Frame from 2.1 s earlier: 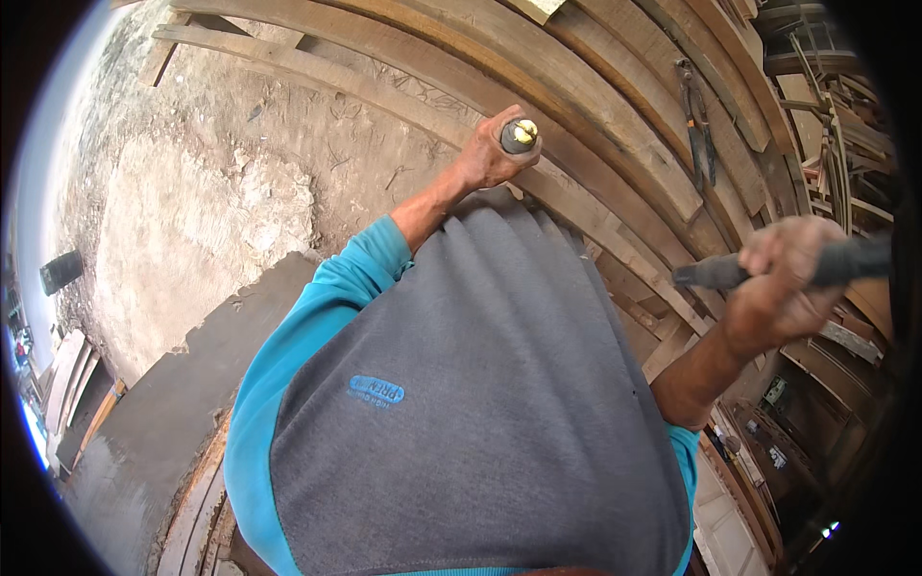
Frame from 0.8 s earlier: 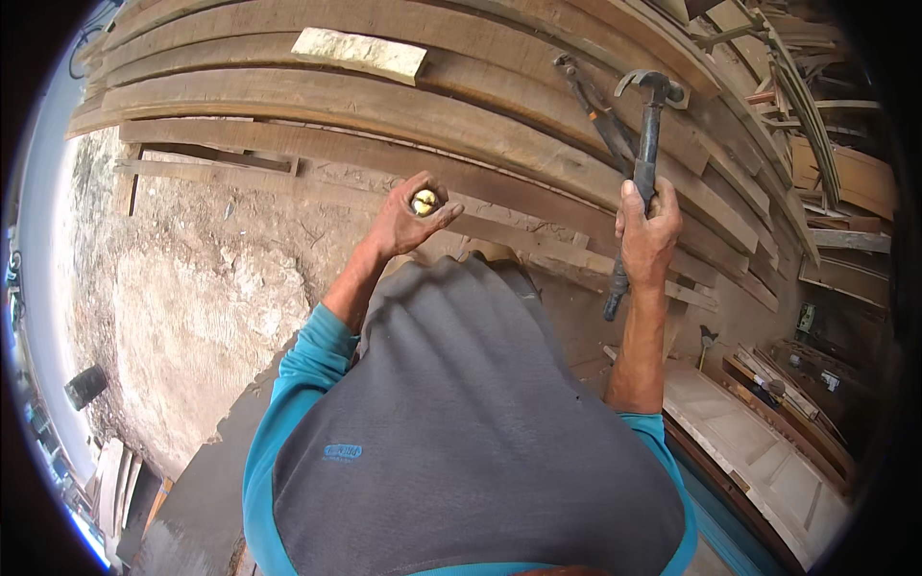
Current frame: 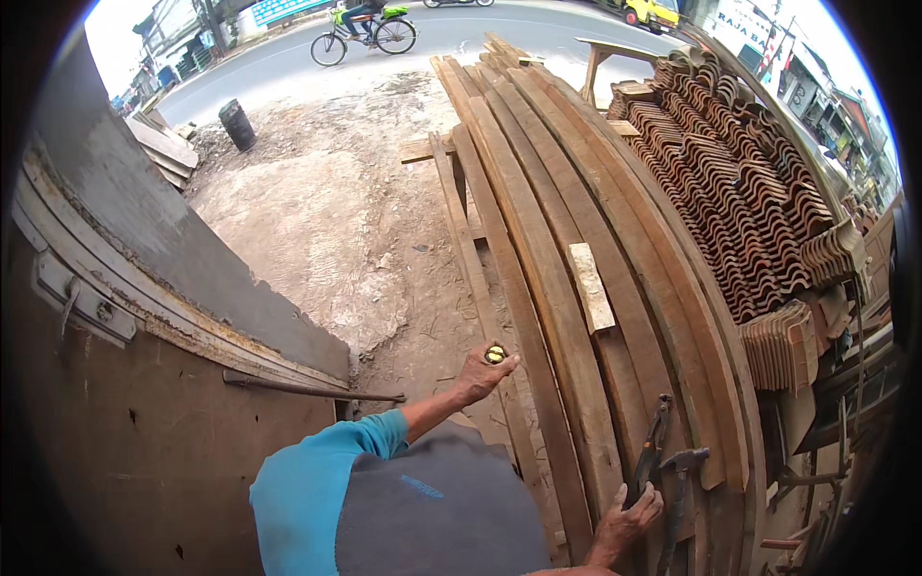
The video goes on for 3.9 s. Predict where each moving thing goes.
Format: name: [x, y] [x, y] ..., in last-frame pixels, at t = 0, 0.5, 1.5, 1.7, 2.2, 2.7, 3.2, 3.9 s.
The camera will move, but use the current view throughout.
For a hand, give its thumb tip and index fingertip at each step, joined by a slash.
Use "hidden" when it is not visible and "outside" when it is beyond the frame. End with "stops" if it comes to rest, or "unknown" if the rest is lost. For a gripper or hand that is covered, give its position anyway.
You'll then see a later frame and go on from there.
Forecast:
yellow and black handled screwdriver: [494, 356] [510, 399] [555, 389] [566, 386] [506, 359] [504, 380] hidden hidden
long dark metal pincers: [650, 451] [645, 445] [609, 435] [591, 392] [527, 377] [522, 373] hidden hidden
left hand: [515, 355]/[506, 359] [532, 406]/[523, 404] [583, 427]/[600, 423] [579, 393]/[582, 384] [523, 366]/[522, 359] [519, 387]/[520, 376] [520, 394]/[522, 375] [513, 392]/[520, 365]
right hand: [629, 490]/[650, 484] [639, 480]/[650, 475] [597, 447]/[615, 437] [614, 403]/[614, 402] [559, 387]/[558, 389] [535, 361]/[521, 357] [517, 336]/[510, 354] [488, 325]/[491, 331]

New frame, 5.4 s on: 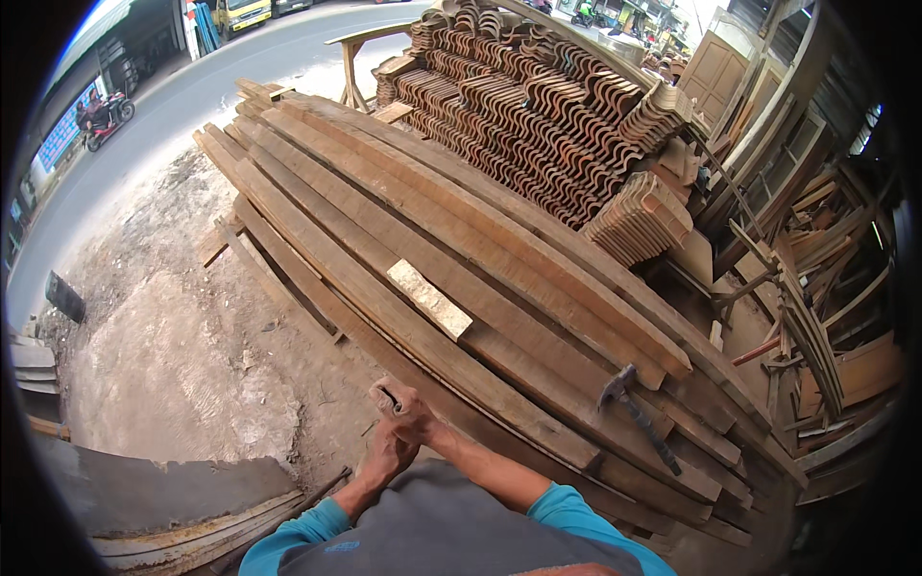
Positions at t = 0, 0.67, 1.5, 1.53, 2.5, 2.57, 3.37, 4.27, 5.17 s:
yellow and black handled screwdriver: hidden hidden hidden hidden [378, 435] [379, 436] [373, 464] [332, 411] [301, 421]
long dark metal pincers: hidden [393, 432] [396, 401] [396, 401] [396, 405] [398, 404] [389, 425] [355, 404] [465, 290]
left hand: [421, 430]/[417, 413] [401, 400]/[395, 402] [416, 400]/[395, 388] [415, 399]/[394, 390] [399, 430]/[382, 426] [397, 432]/[380, 429] [378, 433]/[375, 440] [349, 410]/[346, 407] [294, 390]/[294, 385]
right hand: [373, 393]/[373, 386] [346, 358]/[356, 361] [352, 356]/[363, 369] [351, 357]/[363, 369] [383, 361]/[386, 376] [368, 357]/[374, 373] [373, 394]/[368, 402] [364, 385]/[366, 386] [475, 307]/[486, 296]

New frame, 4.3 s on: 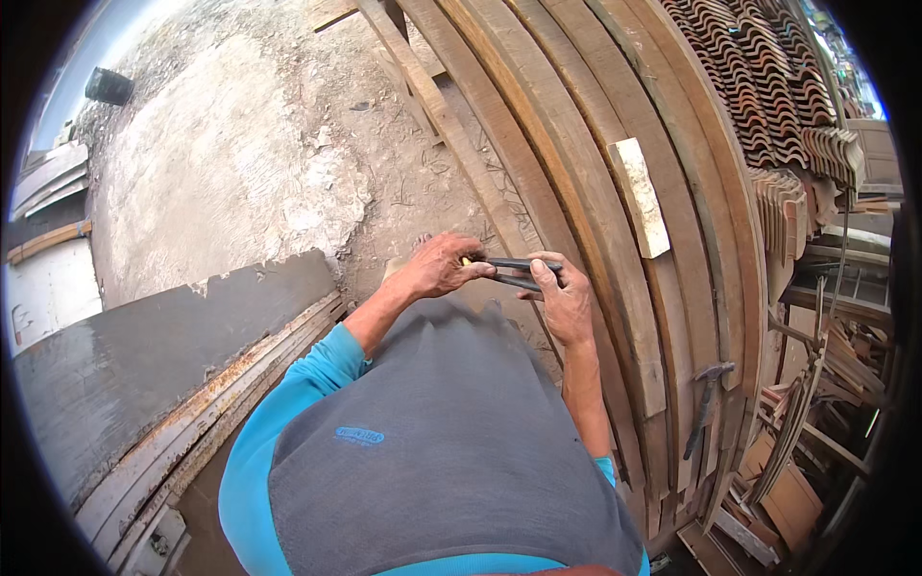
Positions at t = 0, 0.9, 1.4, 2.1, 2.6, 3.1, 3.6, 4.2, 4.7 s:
claw hammer with black handle: [705, 408] [705, 408] [707, 409] [721, 348] [561, 173] [524, 152] [515, 169] [507, 131] [476, 118]
yellow and black handled screwdriver: [465, 262] [409, 254] [468, 263] [433, 111] [447, 69] [457, 79] [456, 75] [453, 88] [456, 99]
long dark metal pincers: [510, 272] [676, 209] [675, 191] stops
left hand: [492, 271]/[482, 261] [414, 215]/[412, 206] [487, 242]/[482, 240] [455, 91]/[448, 97] [466, 63]/[459, 72] [474, 90]/[469, 91] [479, 80]/[470, 87] [476, 101]/[469, 99] [473, 117]/[478, 101]
right hand: [540, 261]/[532, 257] [675, 231]/[689, 227] [694, 391]/[710, 387] [737, 340]/[721, 312] [560, 202]/[552, 208] [523, 188]/[532, 181] [512, 202]/[521, 198] [512, 175]/[529, 169] [485, 154]/[505, 153]

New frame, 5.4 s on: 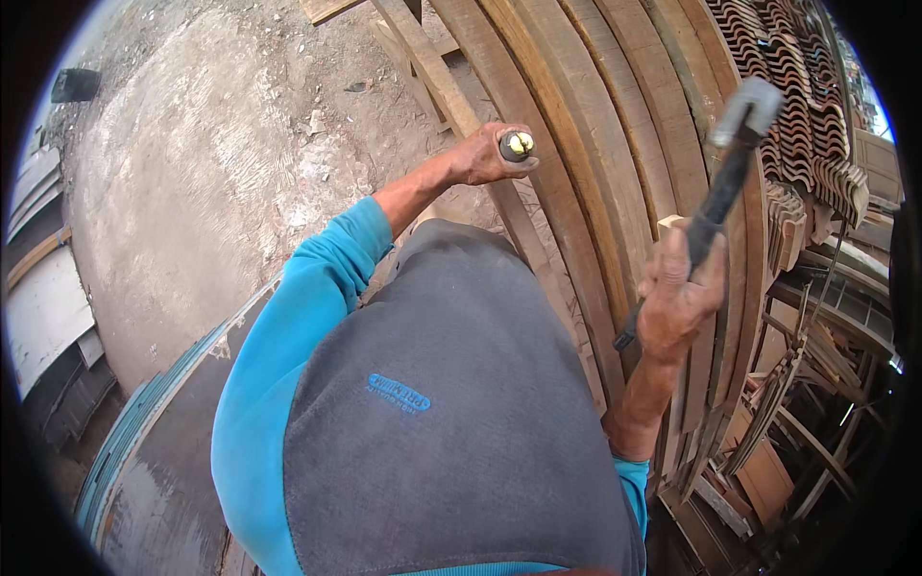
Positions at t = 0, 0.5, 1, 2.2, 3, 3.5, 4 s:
claw hammer with black handle: [709, 216] [651, 214] [576, 229] [686, 372] [695, 377] stops
yellow and black handled screwdriver: [516, 145] [514, 152] [507, 152] [516, 142] [506, 152] [516, 132] [526, 234]
long dark metal pincers: [706, 272] [706, 272] [706, 272] [706, 272] [706, 270] [702, 273] [588, 262]
left hand: [534, 171]/[523, 161] [533, 166]/[522, 156] [517, 188]/[520, 168] [529, 160]/[526, 152] [527, 163]/[526, 150] [526, 132]/[523, 124] [584, 286]/[603, 270]
right hand: [684, 241]/[678, 232] [637, 235]/[640, 234] [562, 255]/[583, 250] [672, 370]/[687, 372] [691, 296]/[717, 290] [694, 291]/[707, 288] [595, 295]/[600, 284]

